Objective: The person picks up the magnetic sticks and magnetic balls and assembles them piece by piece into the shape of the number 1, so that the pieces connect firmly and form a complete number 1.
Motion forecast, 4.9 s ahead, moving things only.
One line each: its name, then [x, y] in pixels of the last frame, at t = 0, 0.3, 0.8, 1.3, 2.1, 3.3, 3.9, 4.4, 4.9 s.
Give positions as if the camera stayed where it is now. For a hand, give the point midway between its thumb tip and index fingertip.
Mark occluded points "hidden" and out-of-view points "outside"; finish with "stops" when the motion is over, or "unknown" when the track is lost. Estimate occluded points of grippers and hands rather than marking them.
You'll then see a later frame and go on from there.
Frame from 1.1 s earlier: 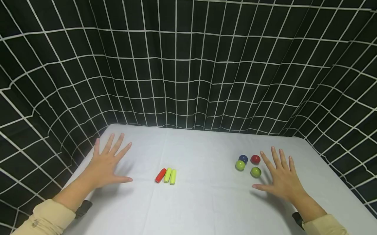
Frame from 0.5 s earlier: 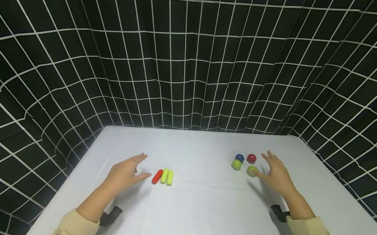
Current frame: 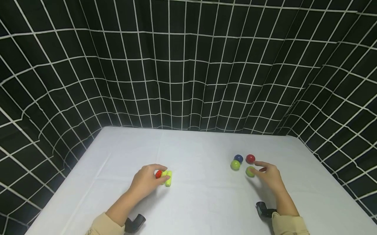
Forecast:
yellow-green magnetic stick: [168, 179] [168, 179] [169, 178] [173, 178] [175, 180] [187, 182] [194, 181] [200, 181] [199, 183]
left hand: [171, 173] [174, 177] [173, 179] [176, 181] [178, 184] [190, 185] [199, 184] [205, 184] [203, 187]

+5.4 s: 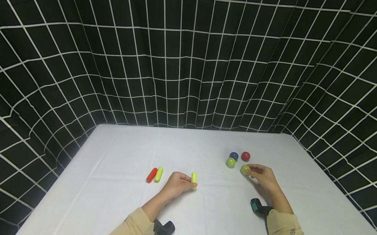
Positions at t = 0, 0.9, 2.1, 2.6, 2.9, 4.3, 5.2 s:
green magnetic ball: [246, 170] [242, 166] [220, 157] [208, 158] [204, 158] [194, 167] [195, 170]
right hand: [250, 168] [246, 163] [223, 156] [212, 157] [207, 157] [197, 166] [197, 169]

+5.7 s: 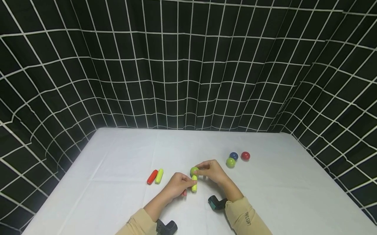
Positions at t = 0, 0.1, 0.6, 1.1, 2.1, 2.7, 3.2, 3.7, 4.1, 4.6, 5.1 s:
green magnetic ball: [230, 163] [230, 163] [230, 163] [230, 163] [230, 163] [230, 162] [228, 165] [228, 165] [227, 165] [219, 172] [209, 180]
right hand: [198, 171] [198, 171] [198, 171] [205, 162] [232, 159] [235, 161] [233, 165] [233, 164] [231, 165] [222, 172] [213, 180]

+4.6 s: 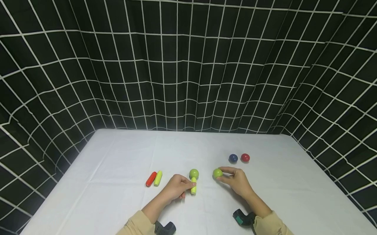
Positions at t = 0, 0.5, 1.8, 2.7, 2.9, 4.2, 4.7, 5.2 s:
green magnetic ball: [218, 174] [209, 182] [195, 198] [195, 197] [193, 197] [194, 195] stops
left hand: [198, 187] [198, 187] [199, 185] [199, 185] [198, 185] [199, 184] [194, 181] [177, 170]
right hand: [221, 174] [213, 182] [199, 198] [199, 198] [197, 199] [198, 196] stops

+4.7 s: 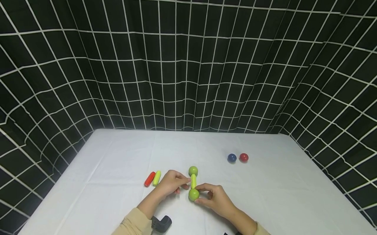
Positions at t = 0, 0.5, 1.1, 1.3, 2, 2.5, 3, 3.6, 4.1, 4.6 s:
yellow-green magnetic stick: [194, 181] [194, 181] [194, 181] [194, 181] [194, 181] [194, 181] [193, 180] [193, 176] [192, 171] [191, 168]
yellow-green magnetic stick: [157, 178] [157, 178] [157, 178] [157, 178] [159, 179] [159, 177] [167, 172] [176, 178] [180, 182] [184, 188]
green magnetic ball: [193, 171] [193, 170] [193, 171] [193, 171] [193, 171] [193, 171] [193, 170] [192, 166] [191, 162] [190, 160]
green magnetic ball: [194, 195] [194, 194] [194, 194] [194, 194] [194, 194] [194, 194] [194, 193] [194, 188] [192, 183] [191, 179]
left hand: [193, 181] [175, 170] [161, 174] [161, 175] [163, 178] [164, 175] [172, 171] [180, 177] [184, 182] [188, 187]
right hand: [198, 196] [198, 195] [198, 196] [198, 195] [198, 196] [198, 196] [198, 194] [198, 189] [197, 184] [195, 180]

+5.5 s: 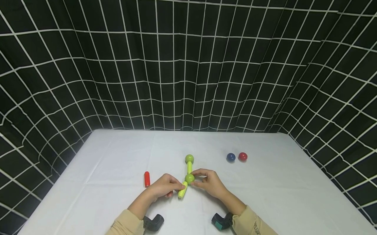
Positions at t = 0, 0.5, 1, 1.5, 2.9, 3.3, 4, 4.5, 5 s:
right hand: [194, 179] [194, 179] [195, 179] [194, 179] [195, 177] [213, 165] [243, 153] [248, 155] [247, 156]

